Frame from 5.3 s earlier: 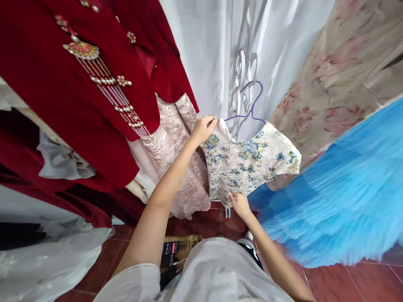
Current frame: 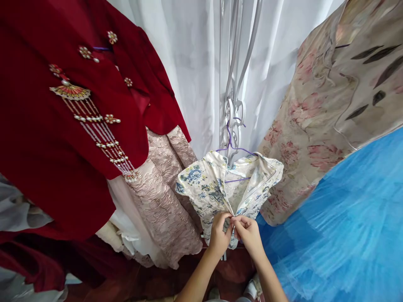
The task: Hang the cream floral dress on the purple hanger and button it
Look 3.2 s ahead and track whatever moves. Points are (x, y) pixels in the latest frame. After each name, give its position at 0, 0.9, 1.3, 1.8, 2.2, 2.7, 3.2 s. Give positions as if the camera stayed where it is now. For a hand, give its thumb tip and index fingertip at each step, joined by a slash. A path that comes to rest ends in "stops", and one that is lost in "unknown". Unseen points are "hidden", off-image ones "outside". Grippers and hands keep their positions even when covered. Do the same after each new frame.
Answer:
cream floral dress: (227, 193) (227, 196) (228, 203) (230, 193) (223, 196) (236, 233) (259, 224)
left hand: (230, 220)/(232, 216) (233, 224)/(231, 228) (225, 173)/(229, 164) (207, 146)/(212, 146) (164, 162)/(164, 164) (230, 207)/(236, 205) (231, 219)/(228, 223)
right hand: (230, 217)/(231, 226) (232, 160)/(229, 168) (237, 167)/(236, 174) (224, 181)/(228, 189) (216, 204)/(220, 212) (225, 232)/(226, 231) (280, 169)/(277, 172)

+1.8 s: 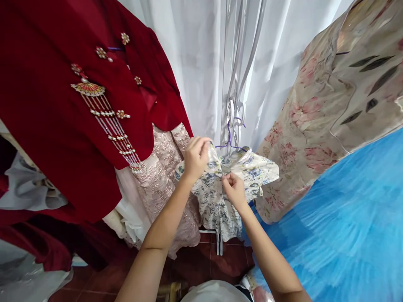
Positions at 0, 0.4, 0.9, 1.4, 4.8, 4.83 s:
cream floral dress: (227, 189) (220, 192) (231, 226) (253, 219) (219, 202) (220, 202)
left hand: (208, 144)/(212, 145) (167, 157)/(167, 159) (227, 202)/(232, 201) (227, 214)/(224, 218) unknown
right hand: (222, 178)/(226, 185) (214, 199)/(217, 206) (221, 225)/(221, 224) (275, 169)/(273, 172) (228, 210)/(230, 209) (227, 209)/(229, 208)

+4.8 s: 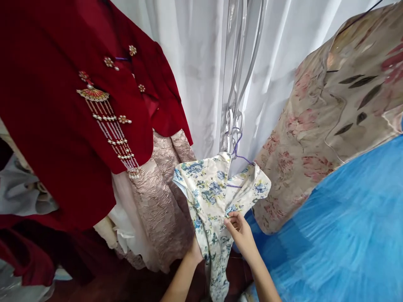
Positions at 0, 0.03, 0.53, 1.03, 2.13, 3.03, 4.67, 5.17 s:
cream floral dress: (217, 210) (217, 209) (216, 204) (221, 198) (212, 191) (228, 212) (223, 221) (210, 206)
purple wire hanger: (236, 163) (236, 163) (236, 163) (236, 163) (236, 163) (236, 163) (245, 166) (246, 173)
right hand: (226, 218)/(228, 216) (225, 217)/(227, 216) (220, 222)/(226, 234) (233, 195)/(233, 205) (240, 178)/(239, 186) (227, 212)/(229, 218) (244, 186)/(238, 181) (237, 200)/(231, 196)

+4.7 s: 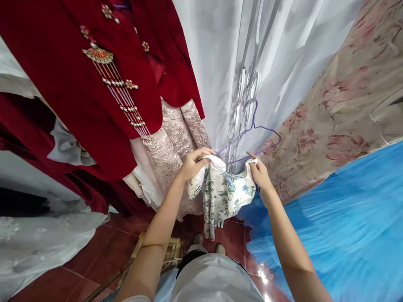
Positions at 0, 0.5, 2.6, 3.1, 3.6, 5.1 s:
cream floral dress: (224, 191) (212, 177) (229, 182) (224, 176) (221, 170) (230, 173)
purple wire hanger: (251, 141) (253, 150) hidden (231, 130) stops
left hand: (212, 160)/(211, 160) (221, 139)/(227, 135) unknown
right hand: (250, 164)/(245, 158) (240, 175)/(234, 171) (251, 201)/(250, 195) (229, 187)/(234, 187) (225, 189)/(226, 196) (237, 141)/(235, 149)

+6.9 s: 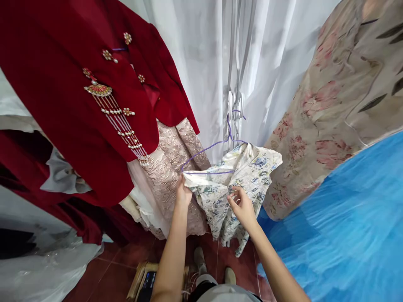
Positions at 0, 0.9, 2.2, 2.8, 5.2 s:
cream floral dress: (232, 189) (261, 233) (218, 177) (221, 187) (220, 188)
purple wire hanger: (222, 153) (222, 153) (214, 140) (226, 145) (233, 143)
left hand: (186, 174)/(187, 176) (252, 244)/(250, 239) (175, 154)/(180, 141) (202, 140)/(210, 137) (200, 208)/(211, 202)
right hand: (228, 196)/(230, 191) (263, 215)/(270, 221) (240, 156)/(243, 164) (265, 159)/(271, 174) (232, 206)/(231, 205)

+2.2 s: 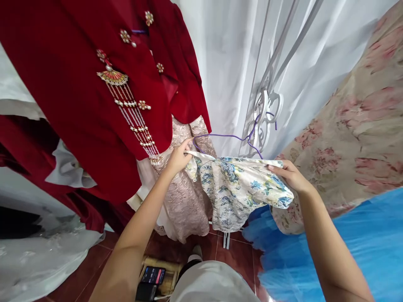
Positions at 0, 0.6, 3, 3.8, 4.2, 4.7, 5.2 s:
cream floral dress: (236, 186) (241, 199) (233, 196) (247, 192) (246, 190) (254, 193) (246, 191)
purple wire hanger: (239, 146) (253, 153) (279, 158) stops
left hand: (189, 155)/(194, 141) (222, 144)/(232, 141) (211, 216)/(221, 209) (247, 212)/(247, 212) (246, 214)/(243, 220) (250, 169)/(253, 164) (216, 141)/(215, 145)
right hand: (266, 167)/(266, 175) (296, 173)/(299, 190) (248, 220)/(245, 217) (247, 207)/(251, 220) (256, 158)/(253, 170) (265, 163)/(261, 172) (246, 193)/(250, 202)

